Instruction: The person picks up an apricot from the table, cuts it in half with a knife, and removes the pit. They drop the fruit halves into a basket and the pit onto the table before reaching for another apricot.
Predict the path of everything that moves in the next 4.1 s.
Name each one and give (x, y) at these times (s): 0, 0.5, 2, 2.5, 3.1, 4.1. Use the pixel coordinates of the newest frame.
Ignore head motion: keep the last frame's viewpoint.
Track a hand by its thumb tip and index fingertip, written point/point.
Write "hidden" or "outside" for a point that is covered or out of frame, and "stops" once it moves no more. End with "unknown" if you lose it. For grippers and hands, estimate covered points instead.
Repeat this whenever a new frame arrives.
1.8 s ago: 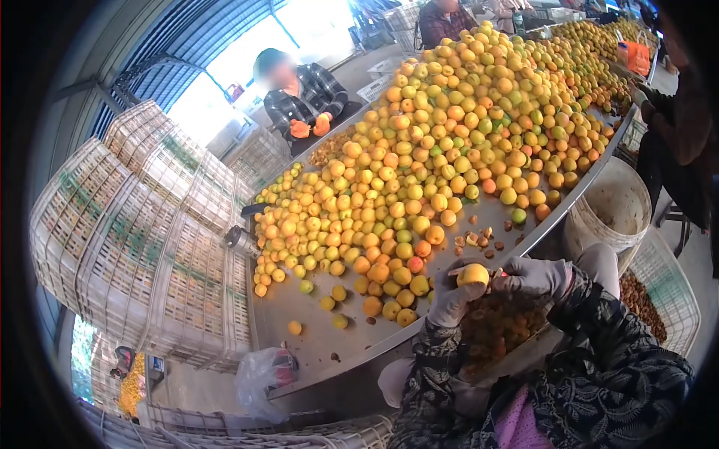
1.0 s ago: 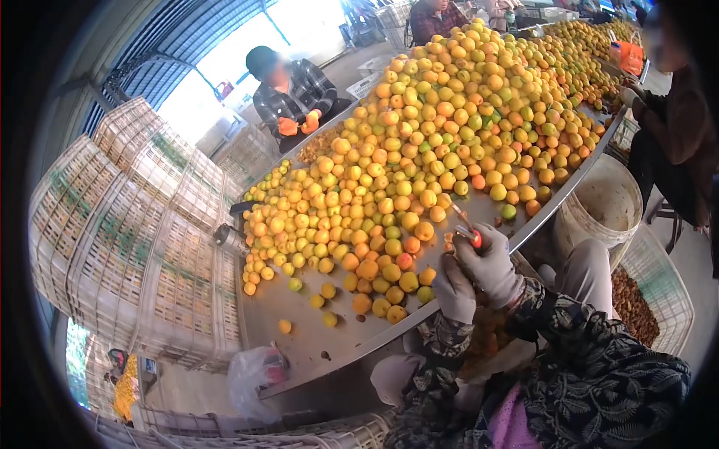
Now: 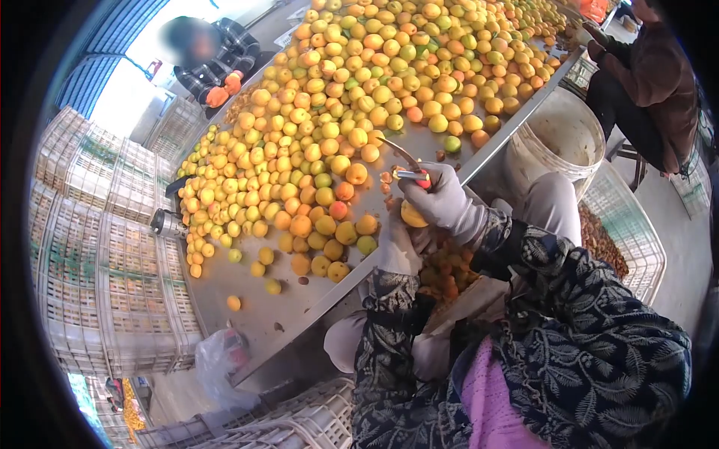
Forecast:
curved knife with red handle: (413, 172) (402, 202) (425, 126) (367, 182) (440, 126) (394, 185)
yellow-orange apricot: (413, 213) hidden (403, 221) (403, 235) (390, 205) (401, 246)
left hand: (397, 201)/(428, 206) (389, 202)/(400, 197) (421, 214)/(407, 200) (383, 208)/(390, 198) (382, 194)/(384, 188) (389, 223)/(396, 219)
right hand: (401, 187)/(402, 190) (397, 205)/(406, 200) (396, 138)/(398, 158) (352, 203)/(355, 212) (417, 136)/(415, 149) (396, 206)/(394, 196)

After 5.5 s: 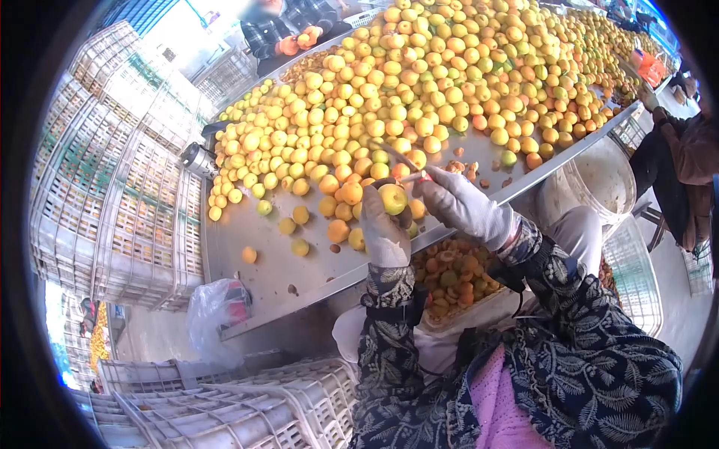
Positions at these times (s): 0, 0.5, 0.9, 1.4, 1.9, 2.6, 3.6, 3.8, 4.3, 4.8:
curved knife with red handle: (413, 172) (416, 188) (420, 184) (440, 195) (459, 185) (478, 203) (493, 208) (494, 209) (493, 151) (464, 171)
yellow-green apricot: (391, 199) (405, 199) (407, 189) (420, 190) (441, 174) (453, 190) (470, 188) (462, 200) (479, 187) (478, 198)
left hand: (365, 188)/(388, 183) (381, 186)/(399, 180) (399, 178)/(400, 183) (395, 182)/(426, 180) (421, 176)/(438, 163) (458, 197)/(452, 172) (481, 196)/(472, 170) (474, 209)/(472, 188) (483, 191)/(471, 176) (451, 190)/(462, 186)
right hand: (420, 192)/(416, 191) (422, 202)/(425, 202) (428, 199)/(435, 194) (447, 212)/(450, 200) (462, 198)/(458, 185) (478, 212)/(473, 212) (496, 218)/(478, 222) (495, 219)/(491, 232) (488, 161)/(476, 160) (465, 181)/(474, 179)

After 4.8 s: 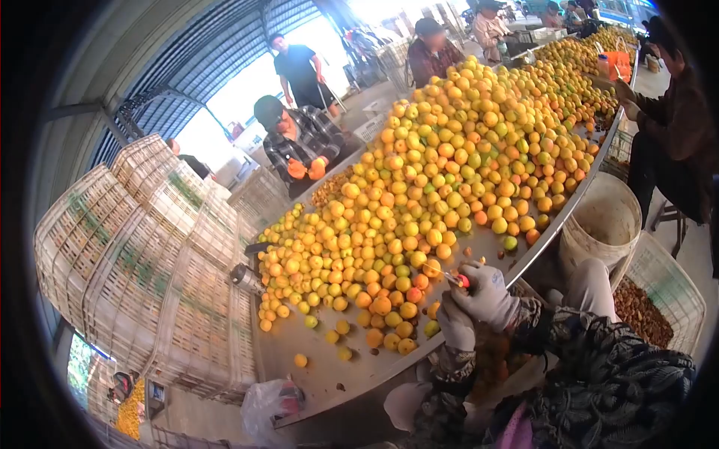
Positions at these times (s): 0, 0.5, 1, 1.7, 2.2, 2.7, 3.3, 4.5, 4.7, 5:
curved knife with red handle: (455, 278) (489, 243) (497, 263) (466, 227) (445, 252) (446, 246) (474, 217) (510, 251) (513, 256) (512, 259)
yellow-green apricot: (474, 294) (475, 303) (494, 296) (459, 298) hidden hidden (444, 294) hidden hidden hidden
left hand: (450, 293)/(461, 287) (462, 288)/(482, 290) (501, 303)/(484, 287) (443, 288)/(456, 281) (446, 294)/(451, 285) (444, 284)/(452, 278) (443, 289)/(445, 282) (493, 363)/(490, 350) stops
right hand: (457, 286)/(465, 282) (480, 267)/(479, 262) (492, 273)/(484, 273) (453, 234)/(455, 255) (431, 262)/(435, 274) (432, 262)/(431, 268) (455, 230)/(456, 239) (501, 266)/(499, 269) (504, 269)/(503, 273) (505, 272)/(502, 274)

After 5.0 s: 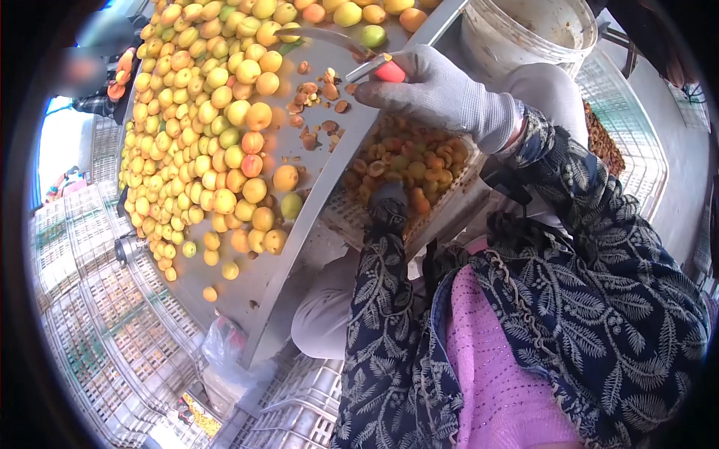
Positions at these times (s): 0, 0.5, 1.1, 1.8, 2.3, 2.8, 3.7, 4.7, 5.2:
curved knife with red handle: (374, 63) (378, 55) (373, 76) (253, 102) (213, 94) (208, 146) (240, 154) (267, 160) (286, 185)
golden apricot: (285, 177) (285, 177) (286, 171) (271, 139) (252, 125) (221, 163) (241, 166) (240, 163) (236, 194)
left hand: (410, 195)/(400, 180) (416, 194)/(412, 187) (299, 177)/(282, 158) (256, 145)/(263, 113) (251, 143)/(230, 119) (195, 177)/(200, 140) (243, 169)/(226, 164) (215, 187)/(239, 146) (226, 227)/(229, 174)
right hand: (363, 97)/(364, 96) (362, 92)/(363, 91) (358, 109)/(350, 104) (256, 149)/(248, 125) (234, 154)/(218, 126) (210, 170)/(223, 165) (263, 164)/(268, 142) (273, 184)/(281, 163) (289, 215)/(303, 201)

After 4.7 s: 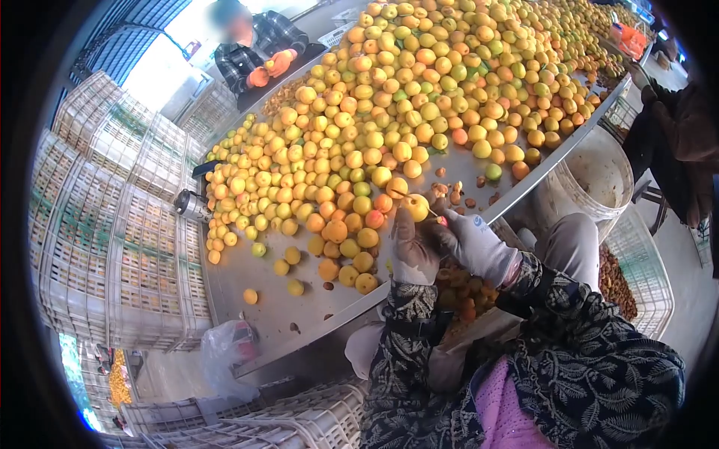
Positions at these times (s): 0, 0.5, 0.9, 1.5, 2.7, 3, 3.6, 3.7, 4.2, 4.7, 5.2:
curved knife with red handle: (435, 216) (454, 231) (457, 243) (478, 244) (435, 202) (459, 175) (451, 189) (448, 195) (448, 193) (471, 197) (464, 197)
golden apricot: (415, 208) (424, 220) (430, 239) (446, 249) (451, 223) (452, 218) (443, 225) (441, 226) (433, 232) (471, 236) (449, 243)
left hand: (400, 210)/(421, 198) (425, 230)/(426, 208) (443, 254)/(437, 225) (458, 254)/(453, 235) (417, 216)/(432, 212) (445, 219)/(447, 211) (443, 224)/(428, 207) (438, 223)/(429, 208) (457, 230)/(446, 217) (466, 238)/(461, 221) (440, 225)/(446, 219)
right hand: (437, 229)/(437, 222) (454, 245)/(450, 246) (459, 252)/(456, 248) (476, 260)/(464, 256) (435, 209)/(441, 207) (442, 207)/(441, 197) (443, 214)/(442, 204) (443, 220)/(441, 212) (446, 209)/(439, 209) (473, 219)/(464, 215) (447, 217)/(447, 203)

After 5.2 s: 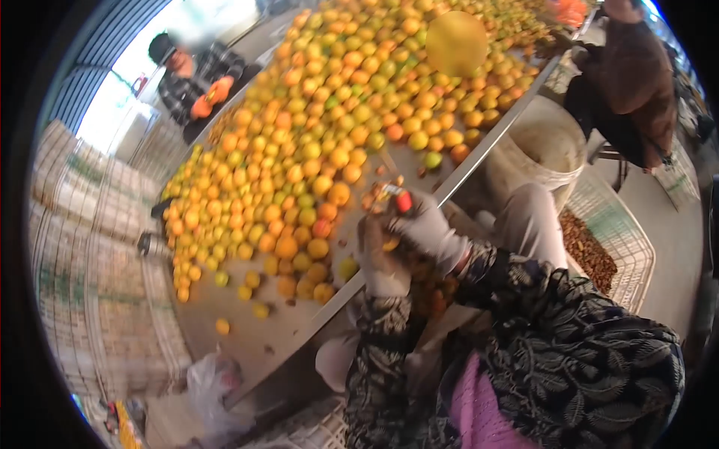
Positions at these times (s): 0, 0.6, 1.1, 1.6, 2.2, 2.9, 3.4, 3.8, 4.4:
curved knife with red handle: (397, 193) (376, 156) (353, 158) (401, 154) (336, 179) (346, 177) (364, 203) (372, 205) (392, 194)
golden apricot: (389, 241) (383, 242) (368, 242) (364, 239) hidden hidden hidden hidden hidden
orange apricot: (338, 194) (338, 194) (338, 194) (338, 194) (337, 195) (356, 205) (360, 217) (362, 218) (348, 217)
left hand: (375, 226)/(382, 218) (354, 218)/(372, 213) (344, 225)/(360, 215) (348, 217)/(357, 215) (374, 241)/(373, 214) (331, 222)/(343, 208) (340, 220)/(352, 201) (357, 219)/(359, 207) (337, 220)/(344, 207)
right hand: (383, 216)/(381, 202) (353, 167)/(358, 190) (338, 172)/(346, 191) (387, 166)/(396, 186) (339, 196)/(338, 179) (347, 207)/(351, 201) (374, 213)/(370, 216) (378, 215)/(384, 220) (395, 204)/(397, 203)

